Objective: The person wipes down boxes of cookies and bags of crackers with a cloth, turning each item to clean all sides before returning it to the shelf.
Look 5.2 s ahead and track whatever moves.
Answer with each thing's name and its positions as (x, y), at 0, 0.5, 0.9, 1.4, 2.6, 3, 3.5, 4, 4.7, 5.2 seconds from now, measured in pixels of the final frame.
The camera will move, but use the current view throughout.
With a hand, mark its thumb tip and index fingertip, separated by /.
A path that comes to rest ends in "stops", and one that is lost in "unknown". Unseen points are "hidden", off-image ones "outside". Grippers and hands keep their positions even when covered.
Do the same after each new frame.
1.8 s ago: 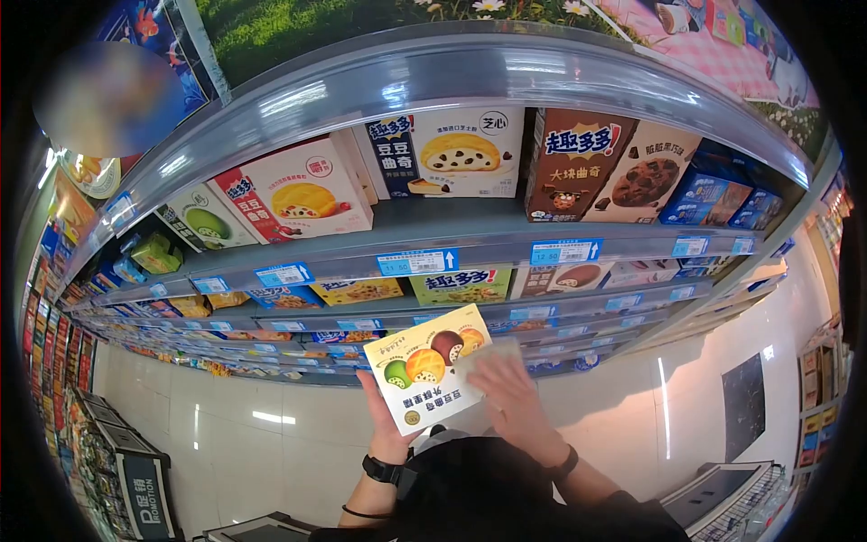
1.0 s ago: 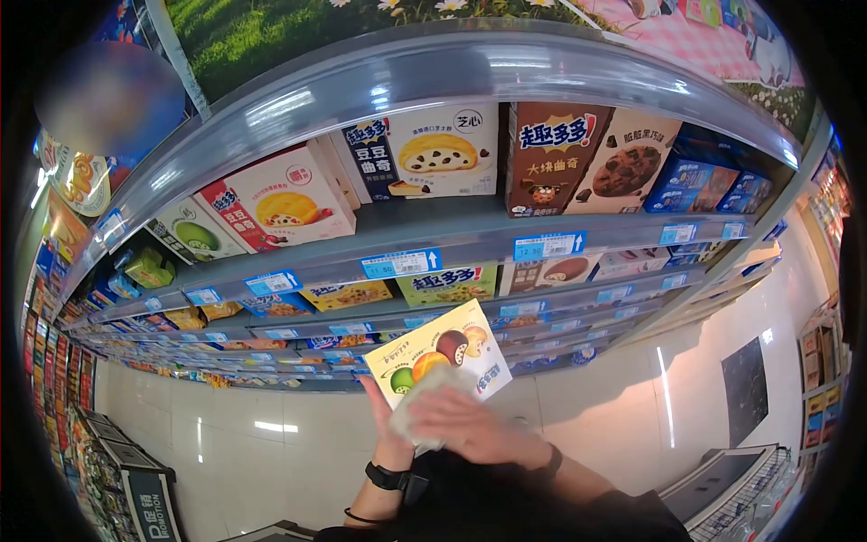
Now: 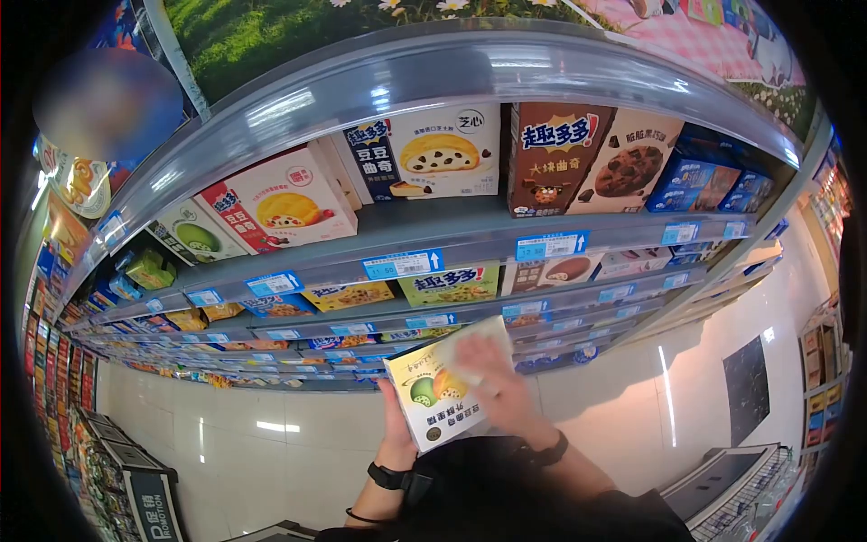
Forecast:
navy and white cookie box: (451, 381) (478, 376) (473, 373) (468, 377) (459, 371) (432, 387) (427, 393) (432, 391) (453, 365) (462, 385)
off-white cleaning cloth: (477, 352) (558, 339) (550, 340) (529, 344) (517, 337) (461, 413) (450, 425) (469, 402) (528, 350) (496, 349)
left hand: (376, 376)/(428, 354) (410, 375)/(447, 373) (407, 378)/(438, 365) (406, 375)/(418, 364) (413, 382)/(407, 370) (399, 385)/(417, 376) (400, 385)/(427, 380) (393, 376)/(418, 372) (425, 389)/(411, 359) (440, 400)/(431, 369)
right hand: (473, 384)/(455, 361) (565, 344)/(559, 326) (563, 355)/(559, 330) (540, 359)/(531, 340) (518, 364)/(510, 341) (478, 438)/(461, 429) (476, 445)/(450, 435) (485, 430)/(460, 418) (534, 350)/(527, 333) (505, 363)/(497, 342)

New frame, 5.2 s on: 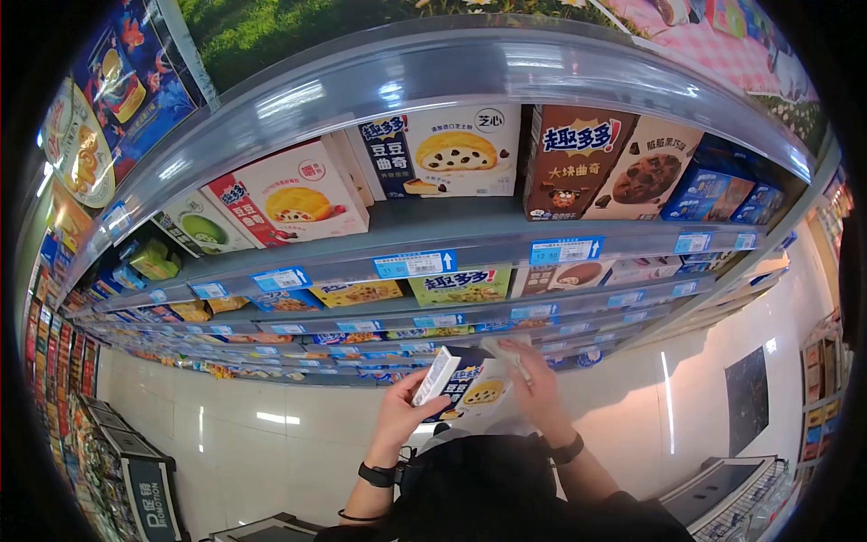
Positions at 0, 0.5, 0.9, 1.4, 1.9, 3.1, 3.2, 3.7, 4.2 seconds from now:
navy and white cookie box: (469, 388) (460, 393) (453, 394) (425, 393) (379, 367) (439, 196) (436, 186) (439, 181) (445, 182)
off-white cleaning cloth: (505, 352) (493, 360) (482, 360) (476, 359) (457, 417) (521, 260) (519, 255) (506, 253) (503, 266)
left hand: (446, 402)/(438, 370) (464, 403)/(435, 366) (460, 403)/(408, 365) (419, 398)/(359, 359) (312, 365)/(312, 344) (370, 277)/(334, 224) (375, 275)/(343, 221) (391, 271)/(352, 220) (398, 269)/(364, 220)
right hand: (514, 367)/(507, 346) (490, 391)/(477, 370) (484, 385)/(472, 365) (484, 374)/(473, 354) (472, 413)/(461, 399) (543, 251)/(530, 226) (541, 243)/(528, 216) (524, 240)/(507, 213) (519, 253)/(500, 227)

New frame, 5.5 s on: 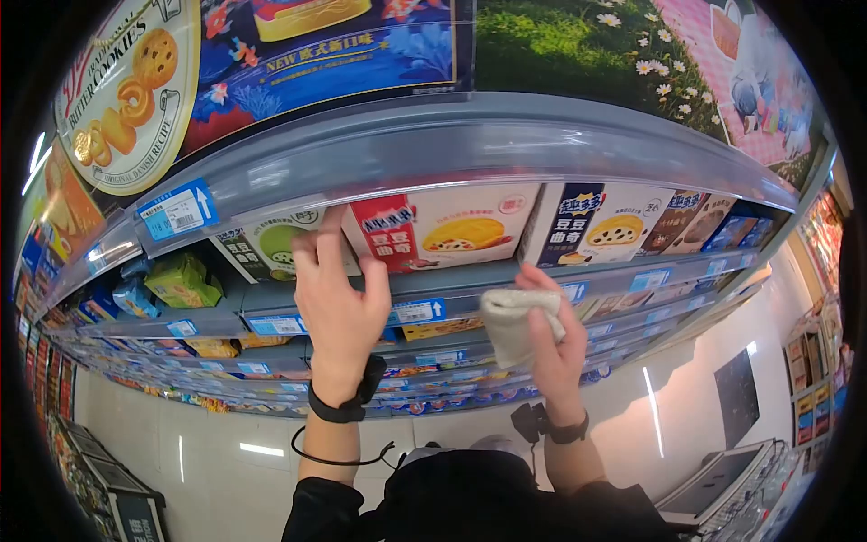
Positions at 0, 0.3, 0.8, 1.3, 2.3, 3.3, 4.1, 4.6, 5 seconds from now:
red and white cookie box: (440, 228) (439, 274) (453, 314) (485, 408) (474, 426) (440, 421) (463, 424) (472, 414) (463, 418)
off-white cleaning cloth: (519, 322) (501, 326) (522, 374) (567, 421) (515, 436) (424, 450) (507, 382) (486, 393) (522, 367)
left hand: (359, 255)/(344, 206) (340, 304)/(329, 268) (352, 356)/(312, 313) (419, 449)/(441, 399) (396, 456)/(456, 415) (360, 436)/(425, 413) (383, 438)/(445, 403) (405, 436)/(452, 397) (378, 436)/(434, 392)
right hand: (533, 312)/(518, 290) (514, 319)/(512, 295) (543, 376)/(543, 343) (585, 397)/(568, 377) (512, 461)/(494, 449) (433, 467)/(412, 448) (497, 412)/(489, 386) (489, 420)/(469, 403) (520, 395)/(511, 366)

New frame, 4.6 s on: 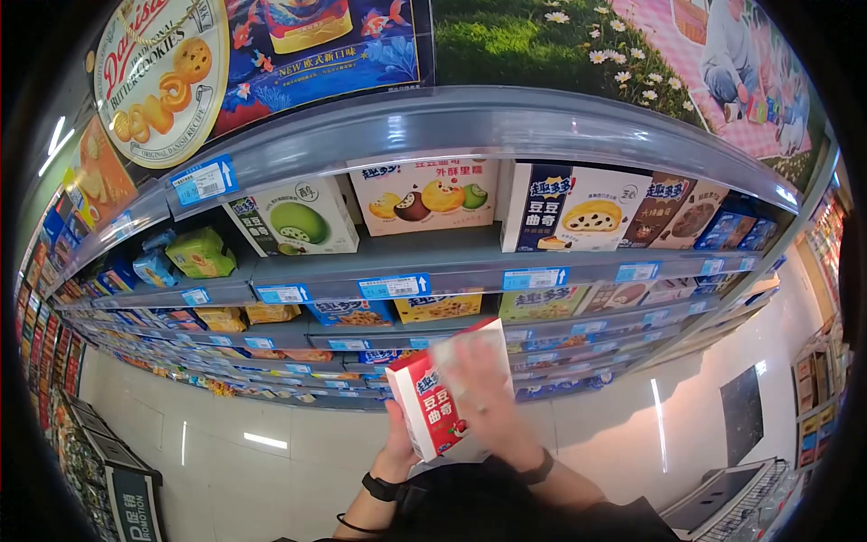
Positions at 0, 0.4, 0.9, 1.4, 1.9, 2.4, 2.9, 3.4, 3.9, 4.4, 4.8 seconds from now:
red and white cookie box: (451, 388) (440, 389) (448, 374) (447, 393) (443, 399) (447, 397) (463, 398) (488, 419) (438, 418) (434, 413) (431, 408)
off-white cleaning cloth: (461, 363) (498, 342) (525, 356) (487, 365) (477, 369) (479, 366) (531, 345) (541, 357) (502, 398) (432, 427) (474, 388)
left hand: (383, 398)/(435, 371) (357, 394)/(417, 363) (375, 382)/(406, 368) (429, 421)/(426, 407) (430, 423)/(425, 409) (434, 426)/(428, 407) (436, 427)/(429, 403) (418, 436)/(414, 381) (357, 396)/(430, 388) unknown
right hand: (464, 391)/(443, 369) (496, 370)/(487, 340) (529, 362)/(524, 341) (493, 393)/(482, 371) (480, 398)/(464, 378) (483, 392)/(469, 374) (535, 356)/(524, 338) (567, 365)/(553, 348) (528, 417)/(511, 399) (443, 447)/(420, 433) (481, 411)/(461, 391)

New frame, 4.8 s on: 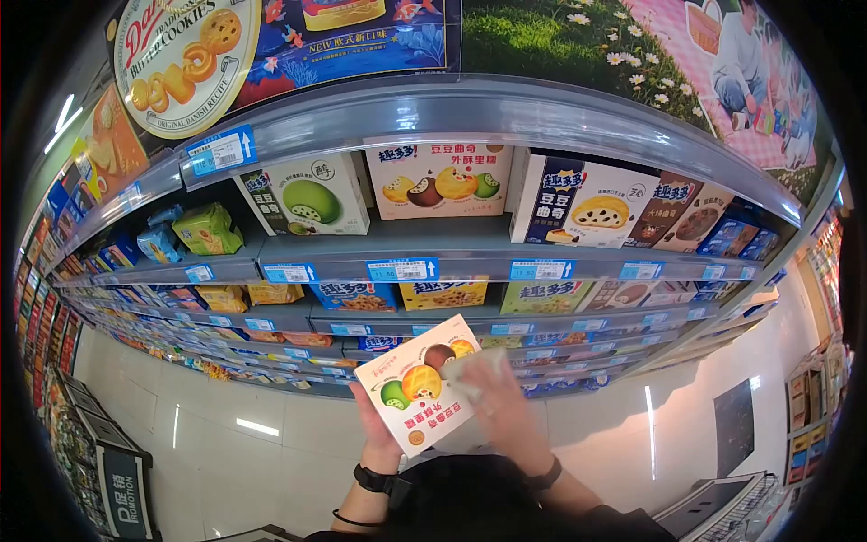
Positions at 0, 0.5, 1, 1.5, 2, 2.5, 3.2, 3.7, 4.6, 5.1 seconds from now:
red and white cookie box: (434, 393) (430, 389) (433, 396) (435, 401) (435, 400) (443, 398) (459, 377) (466, 386) stops
off-white cleaning cloth: (477, 375) (479, 372) (481, 364) (482, 355) (478, 355) (501, 341) (524, 348) (471, 375) (450, 387) (454, 383)
right hand: (482, 399)/(464, 377) (480, 394)/(467, 372) (478, 393)/(466, 364) (486, 379)/(473, 353) (474, 391)/(454, 367) (503, 362)/(494, 339) (534, 361)/(528, 338) (471, 399)/(453, 381) (454, 423)/(431, 405) (450, 416)/(437, 398)

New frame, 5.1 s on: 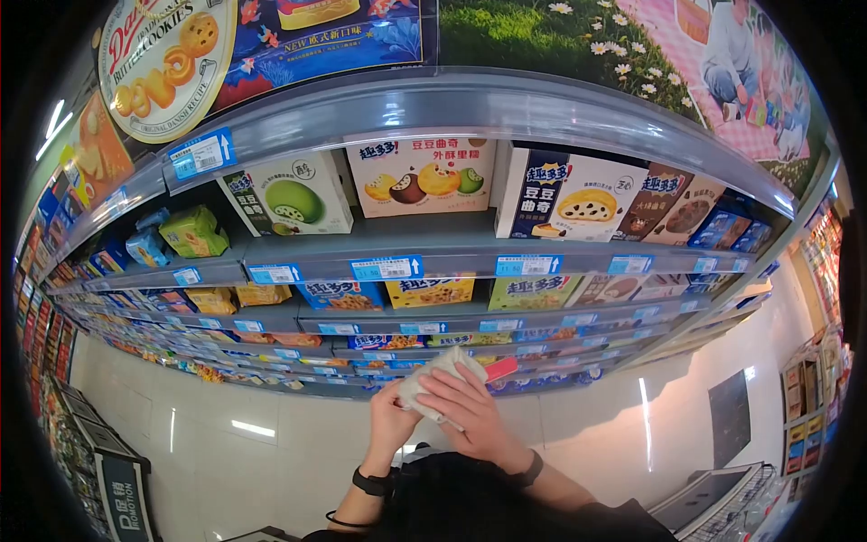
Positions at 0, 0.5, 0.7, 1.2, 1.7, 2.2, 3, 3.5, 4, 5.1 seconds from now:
red and white cookie box: (461, 383) (421, 380) (429, 383) (411, 386) (423, 391) (434, 402) (402, 411) (428, 365) (447, 386) (399, 366)
off-white cleaning cloth: (440, 382) (467, 381) (457, 390) (463, 378) (466, 369) (469, 363) (425, 400) (504, 372) (493, 364) (470, 394)
left hand: (435, 402)/(423, 382) (430, 387)/(374, 351) (387, 389)/(422, 363) (345, 386)/(385, 368) (346, 392)/(396, 369) (361, 396)/(421, 374) (407, 403)/(417, 381) (396, 391)/(387, 364) (419, 406)/(406, 380) (369, 385)/(372, 368)
right hand: (437, 416)/(423, 397) (463, 393)/(462, 369) (459, 408)/(450, 386) (460, 396)/(453, 367) (457, 397)/(445, 367) (461, 391)/(444, 364) (440, 427)/(420, 404) (513, 375)/(501, 353) (503, 381)/(497, 357) (483, 416)/(471, 392)

